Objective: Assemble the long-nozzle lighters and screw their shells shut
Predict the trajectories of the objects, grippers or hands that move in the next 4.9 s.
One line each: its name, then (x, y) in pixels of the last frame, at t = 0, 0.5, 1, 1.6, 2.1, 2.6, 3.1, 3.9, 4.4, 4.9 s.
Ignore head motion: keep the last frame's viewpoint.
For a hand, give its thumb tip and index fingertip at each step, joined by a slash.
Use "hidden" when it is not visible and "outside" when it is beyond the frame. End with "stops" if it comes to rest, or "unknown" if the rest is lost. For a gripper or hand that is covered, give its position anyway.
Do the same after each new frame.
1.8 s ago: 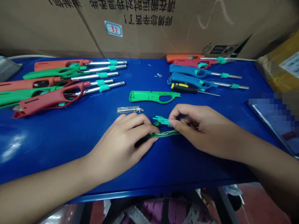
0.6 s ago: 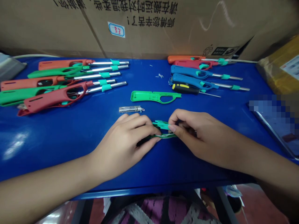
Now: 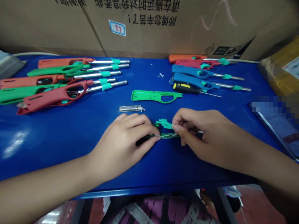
green lighter body with metal nozzle: (167, 135) (167, 134) (166, 132) (164, 133) stops
teal plastic trigger: (165, 124) (163, 128) (165, 128) (161, 129) (160, 130) (160, 128) (161, 128) (160, 127) (158, 127) (159, 130)
left hand: (158, 137)/(159, 137) (157, 138)/(161, 139) (149, 129)/(154, 126) (147, 129)/(154, 127) (150, 129)/(155, 128) (149, 129)/(156, 127) (148, 128)/(157, 127) (149, 127)/(157, 127) (148, 127)/(159, 121) (146, 133)/(163, 126)
right hand: (176, 128)/(179, 132) (173, 132)/(176, 138) (178, 130)/(180, 138) (176, 132)/(172, 138) (174, 131)/(172, 137) (177, 127)/(177, 137) (176, 129)/(179, 137) (181, 128)/(177, 136) (180, 129)/(172, 134) (174, 126)/(172, 133)

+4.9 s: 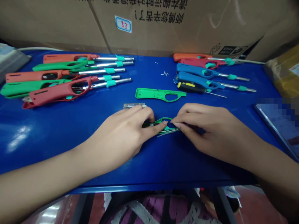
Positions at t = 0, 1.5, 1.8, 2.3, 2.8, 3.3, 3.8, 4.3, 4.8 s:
clear lighter gas tank: (135, 106) (135, 106) (135, 106) (135, 106) (135, 106) (135, 106) (133, 106) (146, 115) (148, 121)
left hand: (150, 131)/(167, 124) (160, 139)/(167, 127) (158, 134)/(166, 129) (158, 131)/(166, 128) (154, 133)/(160, 120) (151, 118)/(149, 108) (139, 109)/(137, 104) (152, 118)/(154, 115) (159, 124)/(161, 125)
right hand: (179, 125)/(176, 131) (179, 129)/(180, 131) (179, 129)/(178, 131) (180, 129)/(177, 132) (183, 127)/(181, 128) (178, 121)/(184, 121) (187, 123)/(185, 123) (179, 128)/(176, 126) (173, 131)/(166, 129)

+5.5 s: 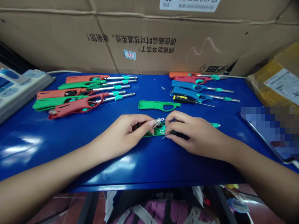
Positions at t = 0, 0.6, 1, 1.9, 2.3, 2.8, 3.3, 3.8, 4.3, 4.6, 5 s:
clear lighter gas tank: (150, 124) (150, 128) (150, 130) (150, 128) (150, 129) (150, 130) (151, 132) (151, 129) stops
left hand: (158, 124)/(158, 133) (159, 131)/(160, 127) (160, 133)/(162, 130) (159, 127)/(162, 131) (158, 125)/(151, 139) (158, 127)/(147, 141) (159, 130)/(150, 144) (158, 126)/(148, 141) (157, 128)/(149, 141) (158, 129)/(152, 141) (158, 131)/(163, 126)
right hand: (169, 135)/(168, 136) (169, 130)/(168, 131) (168, 129)/(167, 130) (166, 130)/(165, 134) (168, 130)/(166, 135) (168, 131)/(166, 136) (169, 134)/(165, 139) (170, 130)/(164, 132) (170, 130)/(164, 134) (170, 131)/(164, 136) (170, 130)/(165, 130)

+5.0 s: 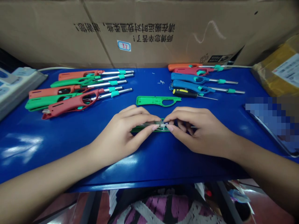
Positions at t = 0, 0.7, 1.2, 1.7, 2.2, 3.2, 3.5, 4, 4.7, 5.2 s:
green lighter body with metal nozzle: (165, 128) (165, 128) (165, 128) (166, 128) (167, 127) (161, 124) (161, 124) (161, 122) (162, 122) (165, 122)
clear lighter gas tank: (149, 125) (149, 123) (149, 125) (150, 124) (142, 120) (136, 123) (137, 124) (138, 123) (139, 123) (146, 124)
left hand: (157, 128)/(162, 123) (157, 126)/(160, 120) (157, 128)/(162, 122) (157, 127)/(162, 121) (150, 125)/(154, 119) (138, 125)/(142, 124) (142, 127)/(144, 125) (145, 124)/(147, 125) (145, 122)/(147, 121) (145, 129)/(156, 117)
right hand: (170, 126)/(165, 126) (170, 122)/(168, 127) (168, 122)/(166, 127) (168, 122)/(168, 127) (170, 117)/(169, 119) (172, 126)/(163, 119) (172, 125)/(163, 119) (174, 125)/(163, 114) (170, 132)/(154, 114) (171, 134)/(159, 119)

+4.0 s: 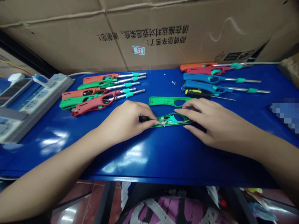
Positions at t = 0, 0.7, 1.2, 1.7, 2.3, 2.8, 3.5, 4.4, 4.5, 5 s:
clear lighter gas tank: (151, 121) (152, 122) (158, 122) (155, 120) (157, 120) stops
left hand: (158, 123)/(159, 124) (159, 121)/(160, 120) (158, 128)/(168, 117) (154, 128)/(170, 124) (154, 129)/(171, 124) (153, 129)/(173, 124) (155, 129)/(171, 124) (158, 126)/(163, 120) (157, 127)/(161, 119) (155, 127)/(160, 119)
right hand: (186, 125)/(175, 114) (182, 131)/(167, 113) (184, 133)/(172, 118) (186, 121)/(184, 123) (187, 120)/(186, 123) (186, 124)/(182, 128) (187, 124)/(183, 128) (194, 115)/(191, 117) (190, 121)/(180, 113) (184, 135)/(169, 124)

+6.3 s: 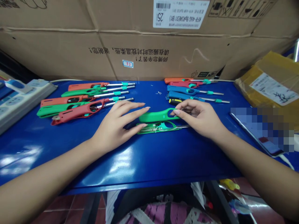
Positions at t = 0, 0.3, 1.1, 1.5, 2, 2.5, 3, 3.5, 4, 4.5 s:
green half-shell cover: (160, 116) (159, 119) (157, 126) (157, 127) (158, 127) (158, 126) (157, 127) (159, 125) stops
left hand: (144, 124)/(151, 110) (145, 130)/(149, 115) (143, 134)/(146, 125) (143, 134)/(146, 124) (144, 134)/(146, 125) (143, 134)/(146, 125) (144, 134)/(146, 126) (144, 130)/(146, 124) (145, 132)/(145, 128) (144, 131)/(144, 129)
right hand: (172, 112)/(174, 112) (170, 120)/(166, 110) (167, 131)/(162, 122) (168, 131)/(163, 122) (168, 130)/(163, 121) (167, 130)/(163, 122) (167, 131)/(162, 121) (169, 128)/(163, 122) (169, 130)/(166, 126) (172, 127)/(170, 125)

